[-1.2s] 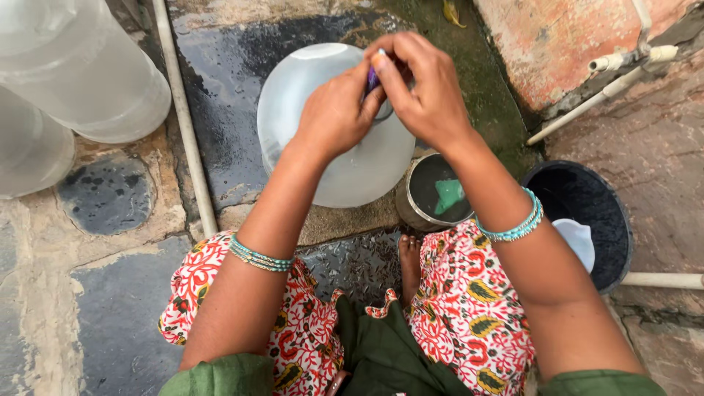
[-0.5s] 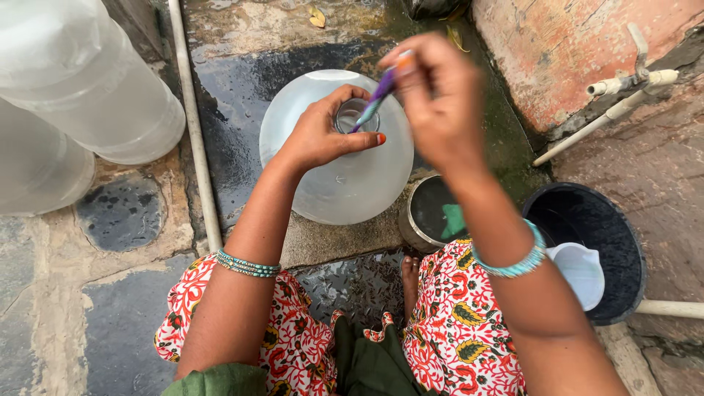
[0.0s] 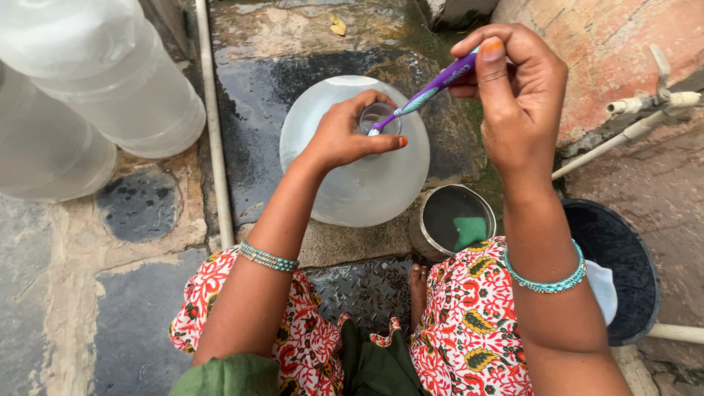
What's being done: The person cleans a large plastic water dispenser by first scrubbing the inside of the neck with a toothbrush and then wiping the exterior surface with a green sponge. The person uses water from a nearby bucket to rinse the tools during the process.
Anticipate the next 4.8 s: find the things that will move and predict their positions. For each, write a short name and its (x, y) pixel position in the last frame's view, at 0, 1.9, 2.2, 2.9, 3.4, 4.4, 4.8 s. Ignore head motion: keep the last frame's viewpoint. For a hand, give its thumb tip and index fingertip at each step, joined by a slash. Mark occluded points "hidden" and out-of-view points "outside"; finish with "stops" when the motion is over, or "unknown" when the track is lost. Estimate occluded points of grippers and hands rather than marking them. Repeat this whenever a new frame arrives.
purple and teal toothbrush: (429, 92) (383, 113) (379, 113) (455, 67) (446, 78) (402, 113) (404, 111)
large translucent plastic water jug: (354, 152) (374, 177) (374, 177) (384, 175) stops
left hand: (399, 146)/(388, 111) (509, 334)/(579, 332) outside (416, 127)/(413, 104) (423, 133)/(415, 111) (377, 180)/(347, 108) (408, 150)/(387, 84)
right hand: (482, 44)/(459, 58) (384, 86)/(382, 91) (381, 88)/(378, 95) (504, 9)/(481, 30) (493, 15)/(472, 33) (409, 67)/(404, 87) (411, 68)/(406, 87)

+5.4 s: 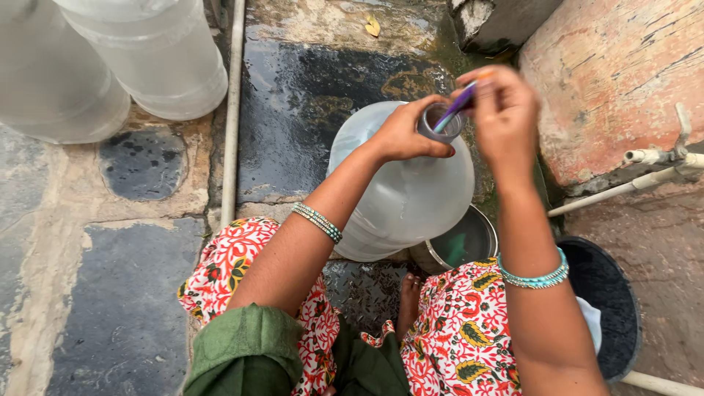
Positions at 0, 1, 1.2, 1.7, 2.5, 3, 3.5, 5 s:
purple and teal toothbrush: (450, 114) (403, 125) (409, 128) (424, 125) (419, 120) (434, 116) (471, 106) (432, 111)
large translucent plastic water jug: (398, 181) (379, 160) (384, 159) stops
left hand: (449, 156)/(452, 105) (409, 166)/(413, 108) (417, 169)/(423, 111) (433, 162)/(440, 107) (436, 147)/(427, 110) (428, 147)/(422, 118) (434, 151)/(425, 124) (429, 146)/(428, 113)
right hand: (483, 72)/(467, 81) (431, 100)/(419, 105) (423, 100)/(414, 106) (442, 95)/(434, 97) (438, 92)/(427, 100) (469, 79)/(451, 85) (525, 64)/(491, 71) (453, 92)/(433, 99)

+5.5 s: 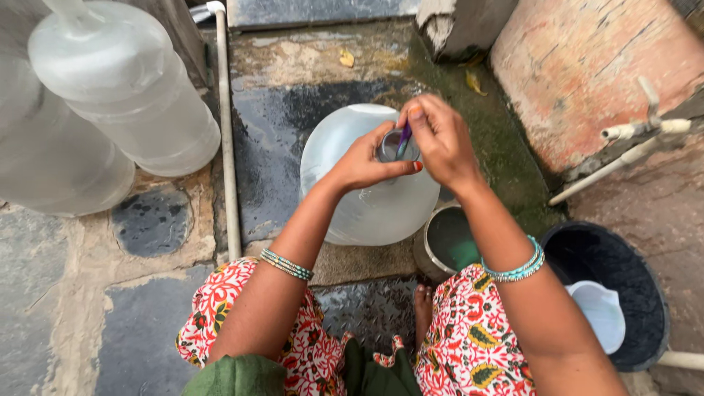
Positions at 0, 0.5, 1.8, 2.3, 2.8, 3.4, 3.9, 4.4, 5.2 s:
purple and teal toothbrush: (403, 143) (394, 156) (412, 157) (414, 136) (395, 150) (393, 150) (457, 130) (380, 156) (390, 161)
large translucent plastic water jug: (370, 176) (374, 180) (376, 183) (373, 179) (372, 178) (372, 178) (369, 176) (364, 178) (368, 192)
left hand: (415, 168)/(408, 136) (416, 181)/(415, 143) (424, 189)/(421, 140) (418, 180)/(411, 153) (414, 182)/(410, 130) (416, 183)/(413, 128) (411, 179)/(406, 144) (395, 184)/(395, 128) (389, 198)/(400, 144)
right hand: (410, 107)/(406, 123) (390, 132)/(393, 139) (413, 124)/(414, 136) (434, 96)/(422, 111) (405, 114)/(399, 126) (407, 116)/(400, 126) (533, 90)/(496, 105) (384, 133)/(382, 141) (398, 119)/(395, 137)

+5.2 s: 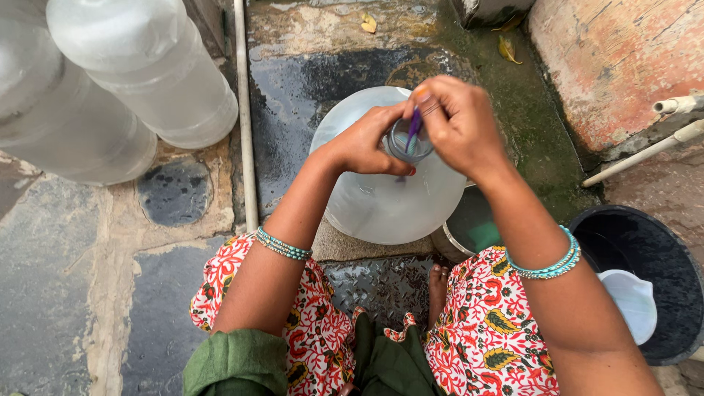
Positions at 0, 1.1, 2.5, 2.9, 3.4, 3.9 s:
purple and teal toothbrush: (412, 133) (422, 119) (428, 121) (418, 132) (438, 128) (464, 135)
left hand: (409, 174)/(424, 115) (435, 120)/(450, 116) (435, 153)/(444, 113) (432, 155)/(444, 116) (440, 159)/(448, 124) (441, 162)/(453, 124)
right hand: (423, 86)/(419, 107) (512, 81)/(510, 54) (443, 75)/(435, 99) (422, 89)/(423, 110) (449, 94)/(446, 121) (497, 97)/(481, 126)

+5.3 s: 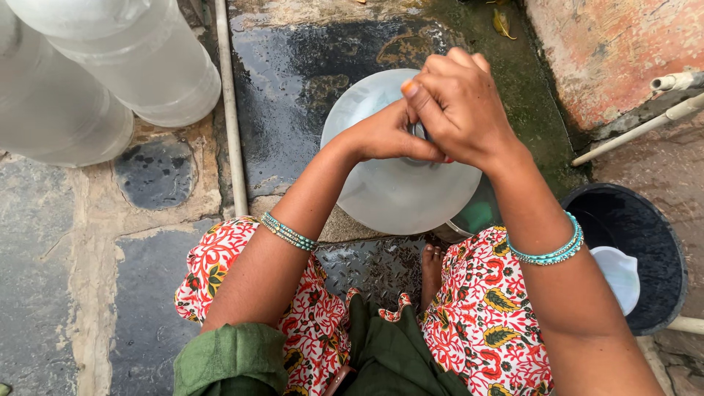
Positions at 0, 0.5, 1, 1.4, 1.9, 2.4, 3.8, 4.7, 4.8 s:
purple and teal toothbrush: hidden (426, 90) (431, 114) (431, 132) (426, 97) (421, 92) (401, 119) (449, 105) (416, 110)
large translucent plastic water jug: (400, 153) (390, 140) (392, 148) (404, 155) (394, 142) (379, 139) (370, 147) stops
left hand: (439, 160)/(452, 135) (443, 127)/(439, 98) (440, 150)/(441, 120) (445, 161)/(453, 136) (441, 130)/(443, 101) (425, 120)/(422, 90) (418, 149)/(423, 106) (409, 155)/(414, 119) (409, 158)/(417, 117)
right hand: (409, 86)/(423, 103) (460, 41)/(437, 70) (437, 67)/(433, 95) (416, 96)/(428, 106) (444, 54)/(434, 74) (438, 52)/(426, 78) (405, 80)/(402, 91) (494, 58)/(468, 77) (434, 76)/(424, 91)

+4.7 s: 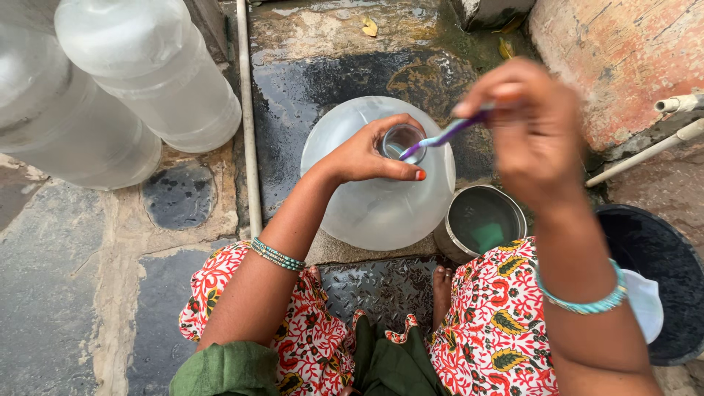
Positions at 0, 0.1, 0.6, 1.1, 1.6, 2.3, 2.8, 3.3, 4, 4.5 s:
purple and teal toothbrush: (449, 133) (419, 138) (464, 138) (452, 139) (415, 144) (423, 144) (412, 153) (413, 135) (414, 114) (426, 135)
large translucent plastic water jug: (377, 173) (378, 174) (384, 174) (382, 173) (379, 173) (382, 173) (386, 176) (394, 178) (377, 164) (382, 170)
left hand: (416, 179)/(421, 144) (417, 182)/(424, 143) (428, 184)/(433, 150) (423, 182)/(429, 148) (418, 178)/(427, 138) (419, 182)/(425, 146) (424, 186)/(433, 149) (431, 196)/(445, 151) (425, 150)/(418, 119) (429, 168)/(427, 118)
right hand: (488, 91)/(466, 107) (434, 107)/(427, 120) (509, 86)/(489, 113) (489, 92)/(474, 113) (424, 112)/(425, 129) (431, 107)/(436, 127) (404, 125)/(412, 135) (410, 131)/(418, 133) (456, 85)/(439, 96) (438, 94)/(432, 119)

